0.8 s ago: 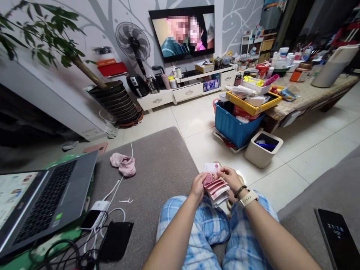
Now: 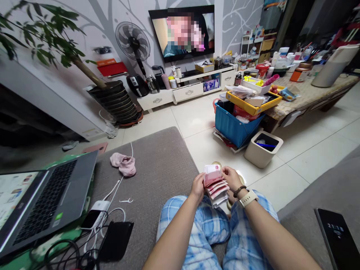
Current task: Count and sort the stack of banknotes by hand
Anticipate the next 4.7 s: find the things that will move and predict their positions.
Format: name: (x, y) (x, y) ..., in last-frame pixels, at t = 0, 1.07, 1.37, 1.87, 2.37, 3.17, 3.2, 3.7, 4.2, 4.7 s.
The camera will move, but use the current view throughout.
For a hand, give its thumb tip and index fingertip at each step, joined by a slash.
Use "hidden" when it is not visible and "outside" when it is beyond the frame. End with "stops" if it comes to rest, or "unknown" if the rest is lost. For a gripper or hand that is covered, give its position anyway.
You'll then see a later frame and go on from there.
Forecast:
stack of banknotes: (215, 184) (215, 185) (214, 183) (209, 175) (216, 191) outside outside hidden hidden hidden
left hand: (209, 173)/(209, 174) (209, 174)/(210, 174) (207, 175)/(209, 172) (200, 169)/(209, 168) (213, 190)/(215, 184) outside outside unknown
right hand: (218, 172)/(222, 175) (220, 169)/(221, 174) (220, 171)/(217, 171) (214, 180)/(211, 174) (214, 185)/(211, 179) outside outside unknown

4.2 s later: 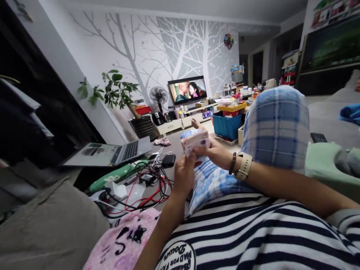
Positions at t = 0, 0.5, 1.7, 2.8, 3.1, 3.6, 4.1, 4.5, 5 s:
stack of banknotes: (195, 144) (189, 161) (217, 165) (205, 167) (201, 170) (198, 171) (200, 171) stops
left hand: (199, 149)/(197, 146) (188, 168)/(190, 163) (222, 172)/(221, 167) (200, 162)/(209, 152) (202, 167)/(204, 149) (200, 165)/(202, 148) (201, 165)/(204, 154) (203, 166)/(205, 155) (203, 168)/(206, 158)
right hand: (192, 148)/(189, 143) (186, 163)/(186, 161) (211, 150)/(208, 149) (214, 178)/(213, 166) (210, 179)/(210, 169) (213, 194)/(206, 181) (212, 191)/(207, 176) (213, 192)/(208, 175) (206, 190)/(205, 164)

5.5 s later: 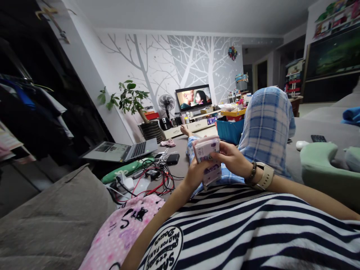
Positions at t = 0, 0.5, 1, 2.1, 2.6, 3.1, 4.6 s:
stack of banknotes: (208, 158) (209, 156) (213, 154) (208, 154) stops
left hand: (213, 161)/(212, 152) (209, 159)/(207, 151) (211, 152)/(215, 153) (204, 153)/(208, 152) (207, 152)/(208, 152) (204, 153)/(207, 152) (201, 152)/(207, 152)
right hand: (208, 155)/(205, 150) (212, 155)/(208, 153) (211, 147)/(209, 147) (216, 147)/(222, 150) (206, 157)/(207, 141) (211, 152)/(214, 141) (214, 161)/(211, 163)

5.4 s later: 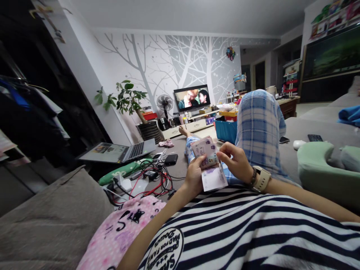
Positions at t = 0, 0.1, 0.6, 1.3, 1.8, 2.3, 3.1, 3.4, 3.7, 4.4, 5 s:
right hand: (215, 152)/(221, 158) (214, 152)/(219, 151) (215, 150)/(220, 155) (214, 155)/(216, 159) (215, 160)/(217, 168) (214, 150)/(220, 152) (216, 151)/(218, 158) (216, 155)/(216, 162) (216, 155)/(218, 164) (214, 151)/(222, 157) (215, 148)/(222, 155)

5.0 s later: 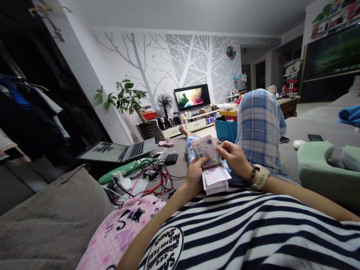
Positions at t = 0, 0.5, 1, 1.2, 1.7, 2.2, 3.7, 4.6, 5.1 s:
right hand: (215, 147)/(222, 155) (215, 151)/(219, 159) (217, 150)/(221, 161) (216, 146)/(222, 154) (217, 147)/(222, 156) (216, 154)/(215, 158) (217, 146)/(222, 155) (218, 154)/(221, 165) (216, 147)/(221, 155)

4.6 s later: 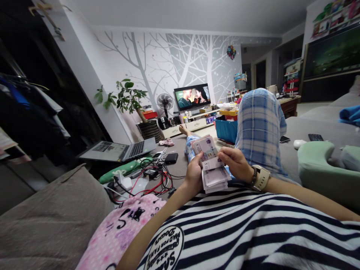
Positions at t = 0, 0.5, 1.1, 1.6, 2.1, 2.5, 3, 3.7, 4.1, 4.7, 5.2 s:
right hand: (218, 154)/(221, 164) (216, 147)/(221, 155) (215, 148)/(222, 155) (215, 152)/(217, 156) (217, 151)/(220, 160) (222, 151)/(219, 167) (215, 147)/(223, 154) (216, 149)/(218, 155) (216, 151)/(218, 157) (218, 151)/(220, 160) (219, 151)/(220, 165)

